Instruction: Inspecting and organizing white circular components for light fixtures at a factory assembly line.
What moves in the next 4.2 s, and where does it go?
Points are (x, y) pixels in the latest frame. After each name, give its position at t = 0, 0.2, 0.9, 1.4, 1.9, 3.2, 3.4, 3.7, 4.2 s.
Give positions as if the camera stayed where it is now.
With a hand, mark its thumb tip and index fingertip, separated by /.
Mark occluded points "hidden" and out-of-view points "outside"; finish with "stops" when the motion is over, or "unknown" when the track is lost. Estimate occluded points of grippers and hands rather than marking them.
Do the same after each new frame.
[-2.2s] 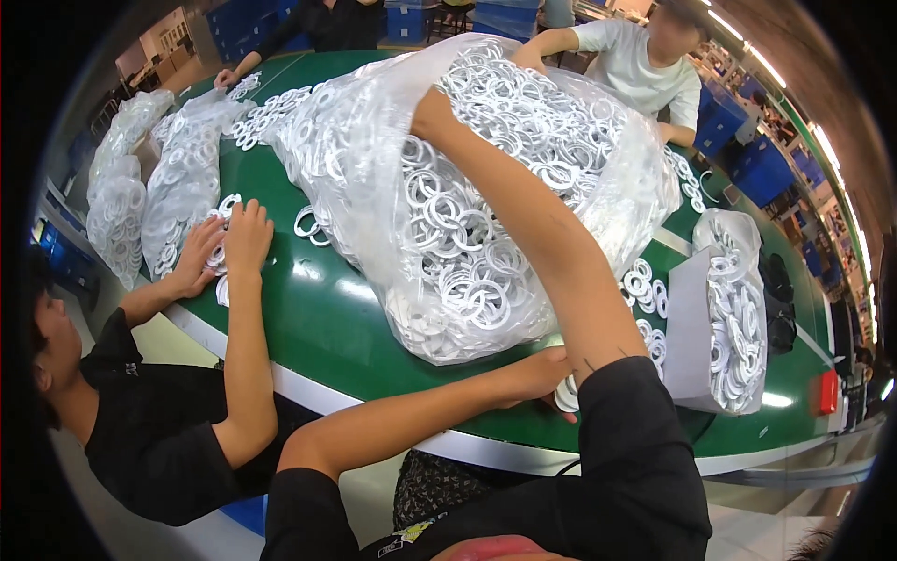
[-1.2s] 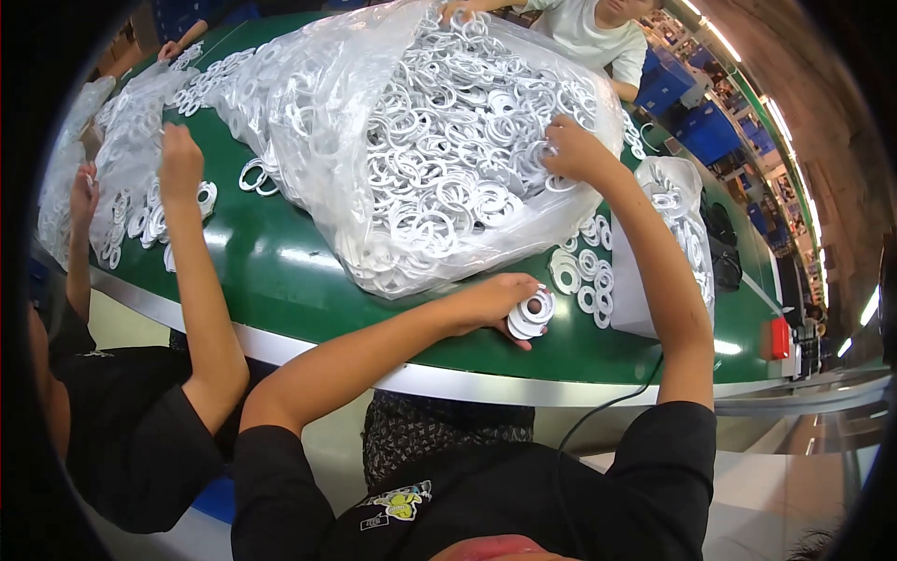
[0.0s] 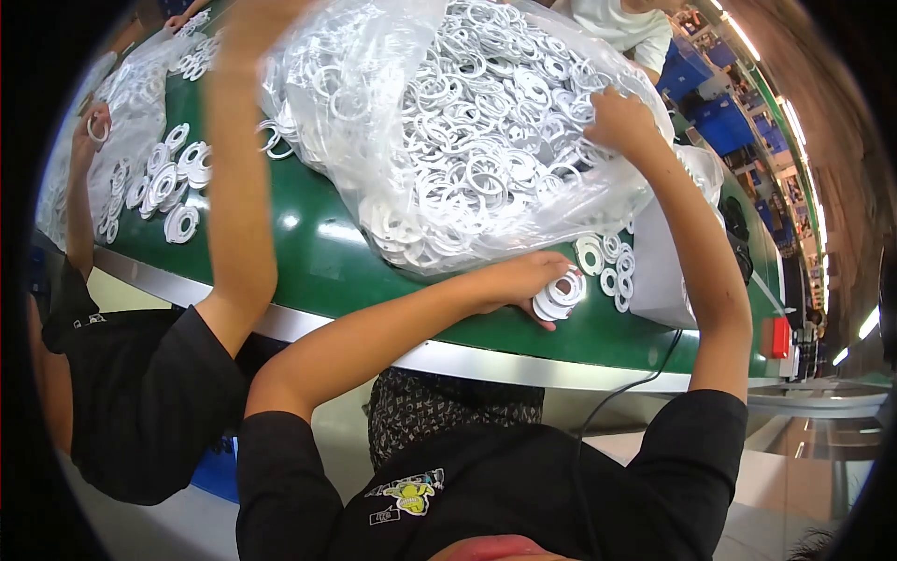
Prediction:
white plastic disc assembly: (558, 293) (559, 295) (543, 278) (548, 287) (553, 283) (553, 285) (553, 286) (552, 287) (550, 258)
left hand: (568, 264)/(575, 280) (569, 268)/(579, 280) (550, 248)/(550, 270) (547, 264)/(549, 271) (552, 275)/(551, 278) (553, 269)/(552, 283) (552, 268)/(550, 285) (552, 266)/(546, 283) (542, 245)/(538, 238)
right hand: (592, 127)/(599, 106) (573, 132)/(569, 104) (565, 257)/(555, 247) (562, 272)/(559, 255) (574, 275)/(562, 269) (571, 275)/(573, 267) (571, 276)/(568, 278) (569, 275)/(570, 289) (571, 277)/(564, 291)

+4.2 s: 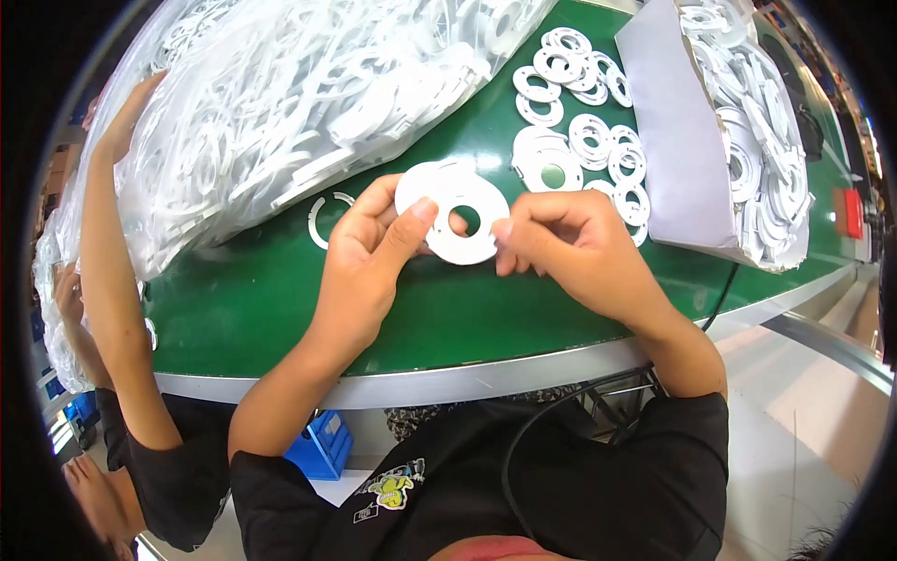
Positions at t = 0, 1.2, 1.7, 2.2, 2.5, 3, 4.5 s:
white plastic disc assembly: (453, 212) (466, 221) (468, 238) (477, 245) (478, 242) (504, 237) (480, 247)
left hand: (421, 204)/(435, 180) (459, 237)/(469, 201) (451, 230)/(469, 222) (457, 229)/(470, 218) (456, 226)/(466, 225) (472, 224)/(488, 228) (465, 249)/(476, 220)
right hand: (497, 237)/(501, 254) (505, 225)/(495, 204) (502, 242)/(489, 212) (477, 251)/(518, 253) (476, 240)/(501, 242) (507, 226)/(516, 227) (499, 239)/(495, 224)

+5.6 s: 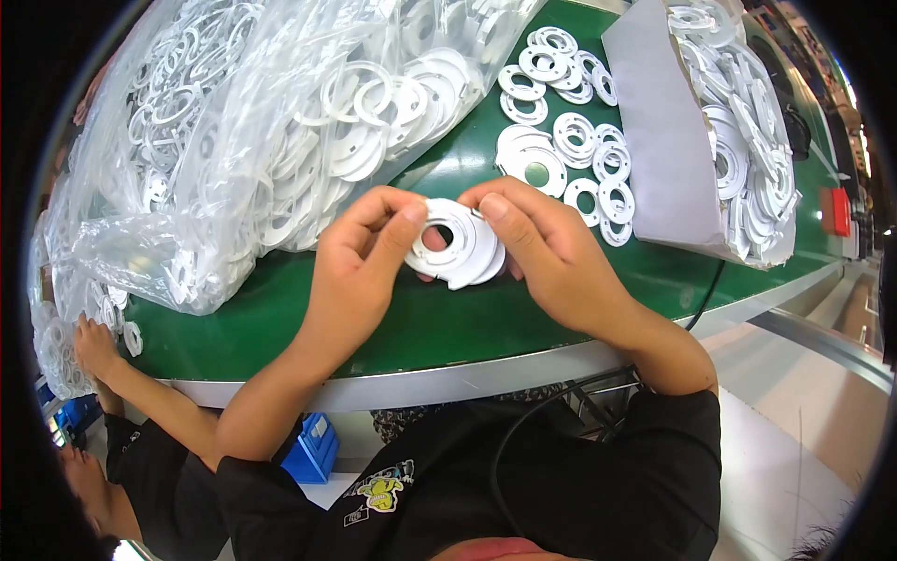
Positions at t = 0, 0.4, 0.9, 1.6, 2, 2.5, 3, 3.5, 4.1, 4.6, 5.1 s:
white plastic disc assembly: (454, 243) (449, 256) (436, 241) hidden hidden hidden hidden hidden hidden hidden hidden
white plastic disc assembly: (531, 161) (531, 161) (531, 161) (531, 161) (531, 161) (527, 158) (481, 165) (455, 250) (449, 237) (458, 235) (463, 234)
small white flat ring: hidden hidden hidden hidden hidden hidden hidden (503, 221) (452, 228) (458, 228) (463, 227)
left hand: (418, 208)/(432, 219) (444, 244)/(438, 240) (423, 231)/(426, 218) (438, 216)/(440, 219) (430, 197)/(461, 208) (435, 203)/(454, 208) (422, 181)/(466, 193) (424, 196)/(479, 205) (432, 187)/(480, 180) (459, 193)/(476, 180) (471, 193)/(497, 194)
right hand: (474, 225)/(477, 228) (468, 263)/(479, 250) (464, 262)/(461, 237) (595, 185)/(584, 137) (557, 171)/(557, 112) (534, 191)/(548, 169) (530, 210)/(532, 198) (483, 262)/(475, 163) (549, 177)/(541, 139) (235, 62)/(219, 52) outside

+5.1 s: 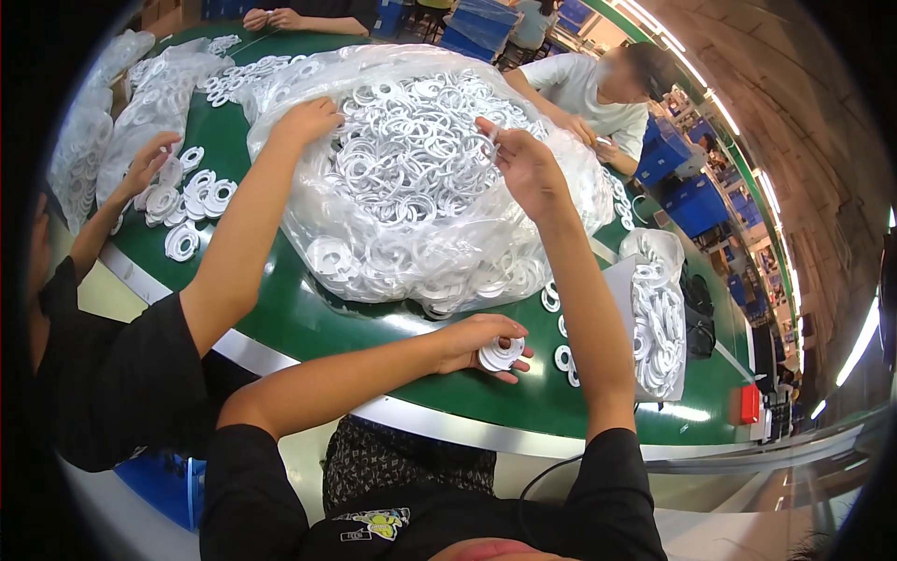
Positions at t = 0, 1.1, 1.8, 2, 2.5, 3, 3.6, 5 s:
small white flat ring: (503, 348) (502, 346) (499, 330) (498, 338) (505, 336) (495, 333) (506, 354) (501, 356)
thin white C-shaped ring: hidden hidden (539, 320) (527, 325) (498, 344) (488, 345) (505, 351) (500, 350)
left hand: (521, 329)/(525, 338) (519, 329)/(524, 340) (501, 303)/(520, 322) (496, 311)/(516, 327) (500, 321)/(512, 329) (496, 317)/(506, 322) (510, 343)/(507, 338) (507, 340)/(505, 349)
right hand: (510, 130)/(499, 136) (507, 142)/(500, 140) (542, 334)/(538, 316) (519, 353)/(514, 338) (500, 357)/(493, 347) (532, 344)/(517, 335) (522, 345)/(514, 342) (516, 360)/(521, 352)

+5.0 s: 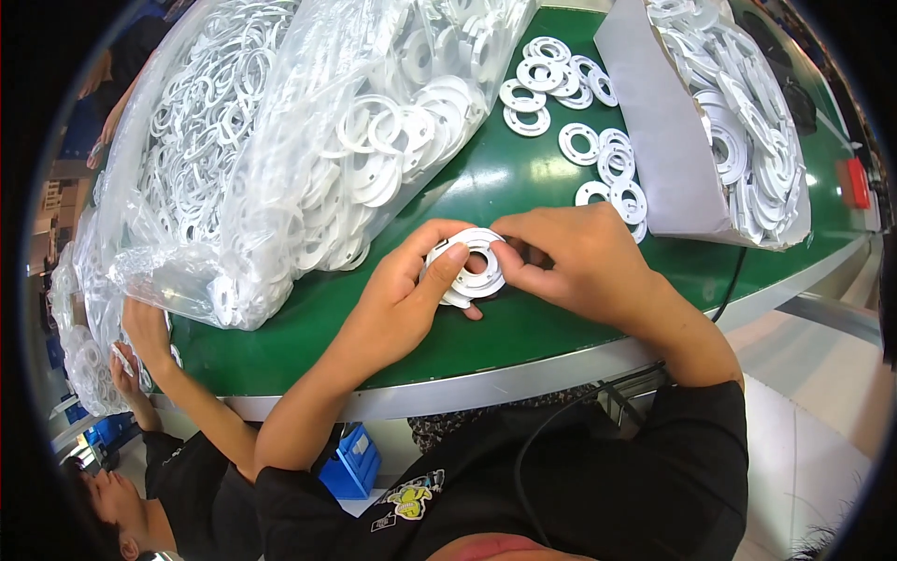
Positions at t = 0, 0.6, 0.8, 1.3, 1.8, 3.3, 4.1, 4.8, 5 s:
white plastic disc assembly: (467, 266) (474, 282) (476, 283) (464, 235) (484, 268) (499, 286) (474, 279) hidden hidden
small white flat ring: (474, 265) (477, 282) (478, 283) hidden hidden hidden hidden hidden hidden
left hand: (463, 242)/(483, 242) (462, 253)/(479, 267) (462, 253)/(479, 266) (434, 228)/(445, 211) (470, 260)/(477, 251) (467, 263)/(460, 274) (430, 245)/(435, 251) (442, 221)/(452, 237) (428, 213)/(438, 244)
right hand: (502, 258)/(507, 240) (504, 271)/(513, 266) (504, 270)/(514, 268) (487, 290)/(496, 296) (493, 267)/(517, 271) (501, 268)/(516, 263) (478, 284)/(472, 275) (492, 274)/(546, 284) (489, 230)/(529, 253)

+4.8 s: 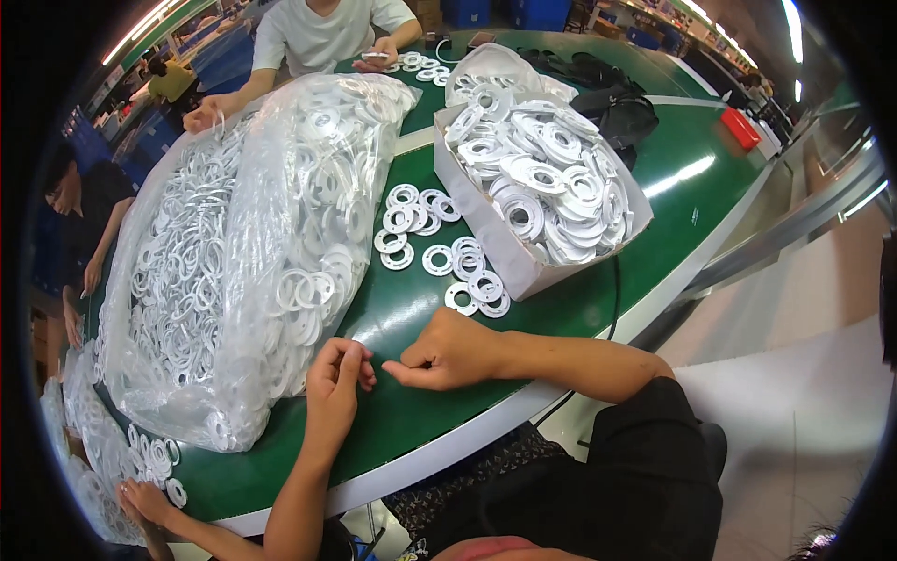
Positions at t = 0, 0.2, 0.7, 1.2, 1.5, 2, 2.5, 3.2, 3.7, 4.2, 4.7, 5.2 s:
handful of white rings: hidden hidden hidden hidden hidden hidden (165, 325) (193, 304) (197, 309) (163, 286) hidden hidden
left hand: (353, 347)/(366, 356) (343, 343)/(359, 364) (387, 340)/(389, 331) (394, 327)/(390, 321) (403, 325)/(398, 311) (388, 324)/(392, 321) (381, 346)/(371, 323) (381, 312)/(383, 299) (382, 319)/(384, 305) (378, 323)/(382, 314) (375, 326)/(380, 317) (378, 321)/(380, 307)
right hand: (392, 372)/(439, 368) (384, 343)/(420, 350) (190, 312)/(174, 283) (153, 320)/(154, 297) (171, 325)/(172, 318) (167, 262)/(162, 258) (172, 343)/(156, 320) (209, 315)/(195, 299) (236, 327)/(192, 304) (176, 269)/(155, 265) (196, 327)/(180, 335) (238, 439)/(232, 432)

